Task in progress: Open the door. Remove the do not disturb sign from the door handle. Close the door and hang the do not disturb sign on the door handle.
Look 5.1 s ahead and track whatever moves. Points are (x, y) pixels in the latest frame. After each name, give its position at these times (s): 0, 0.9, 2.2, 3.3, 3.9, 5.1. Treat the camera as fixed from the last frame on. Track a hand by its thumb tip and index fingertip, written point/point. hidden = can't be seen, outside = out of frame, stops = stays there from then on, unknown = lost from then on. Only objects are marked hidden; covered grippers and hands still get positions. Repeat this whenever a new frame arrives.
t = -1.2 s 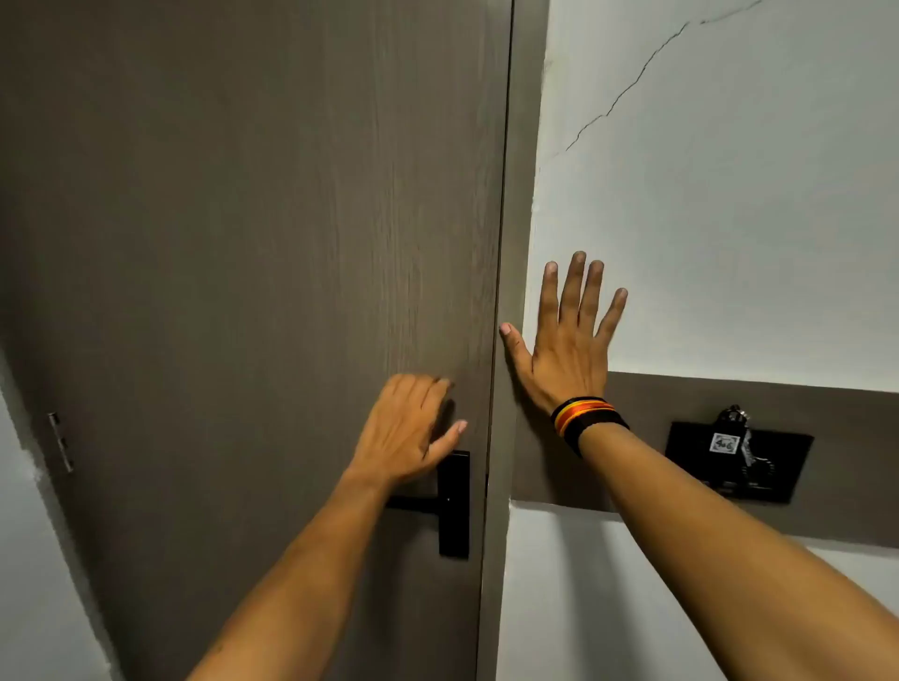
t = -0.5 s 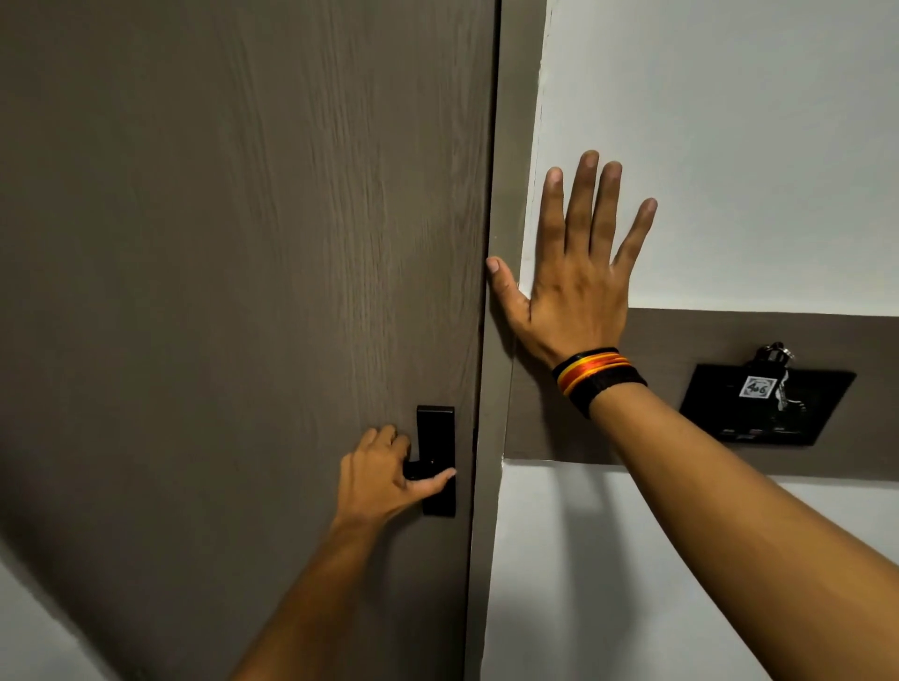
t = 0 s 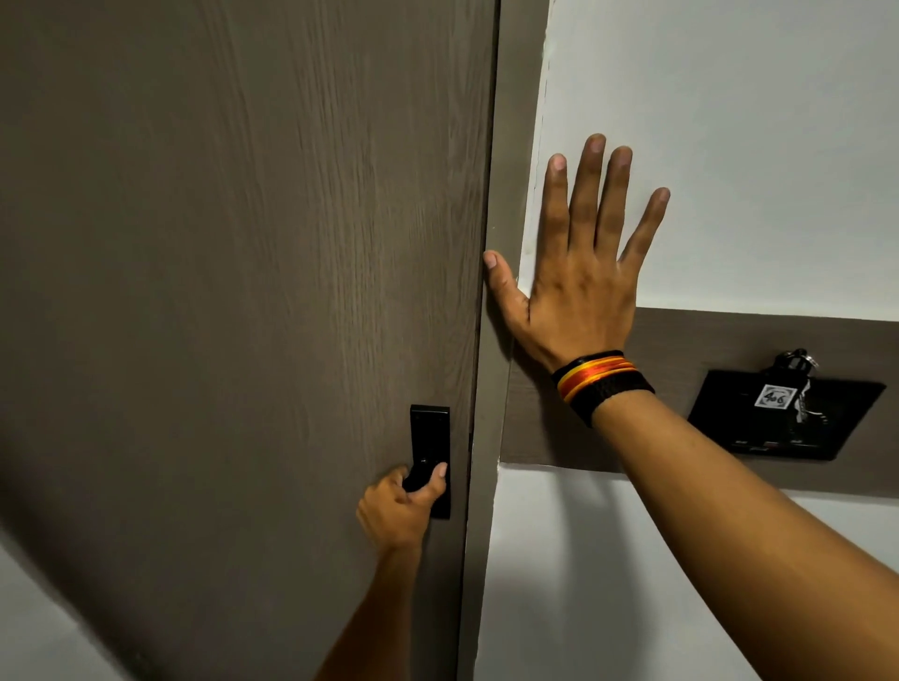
brown wooden door: (253, 323) (176, 396) outside (162, 413) (215, 368) (239, 357)
white do not disturb sign: hidden (445, 658) outside (522, 531) (603, 550) (565, 516)
left hand: (444, 471)/(413, 487) (363, 663)/(269, 665) outside outside (427, 539)/(359, 576) (450, 468)/(391, 497)
right hand: (492, 244)/(569, 159) (467, 559)/(458, 566) outside (522, 458)/(527, 472) (601, 476)/(632, 487) (546, 449)/(564, 447)

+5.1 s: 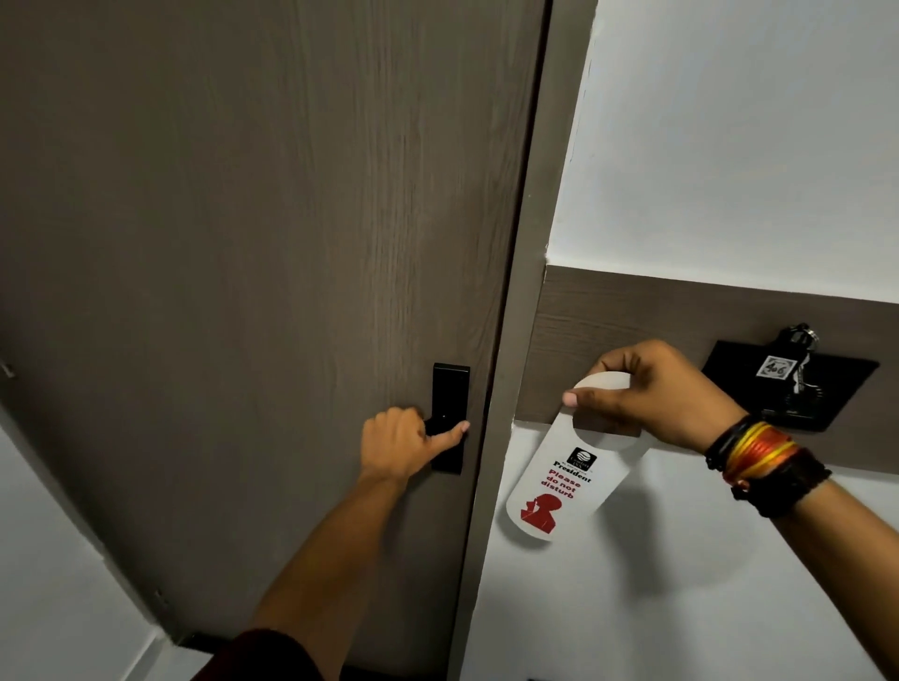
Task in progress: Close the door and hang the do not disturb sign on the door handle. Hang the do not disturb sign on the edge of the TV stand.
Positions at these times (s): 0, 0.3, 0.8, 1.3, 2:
white do not disturb sign: (577, 461) (525, 460) (484, 465) (641, 527) outside
left hand: (468, 423)/(412, 447) (465, 428)/(406, 438) (452, 461)/(454, 461) (607, 517)/(613, 529) outside
right hand: (564, 400)/(580, 402) (515, 389)/(532, 389) (478, 381)/(490, 376) (685, 563)/(679, 553) outside

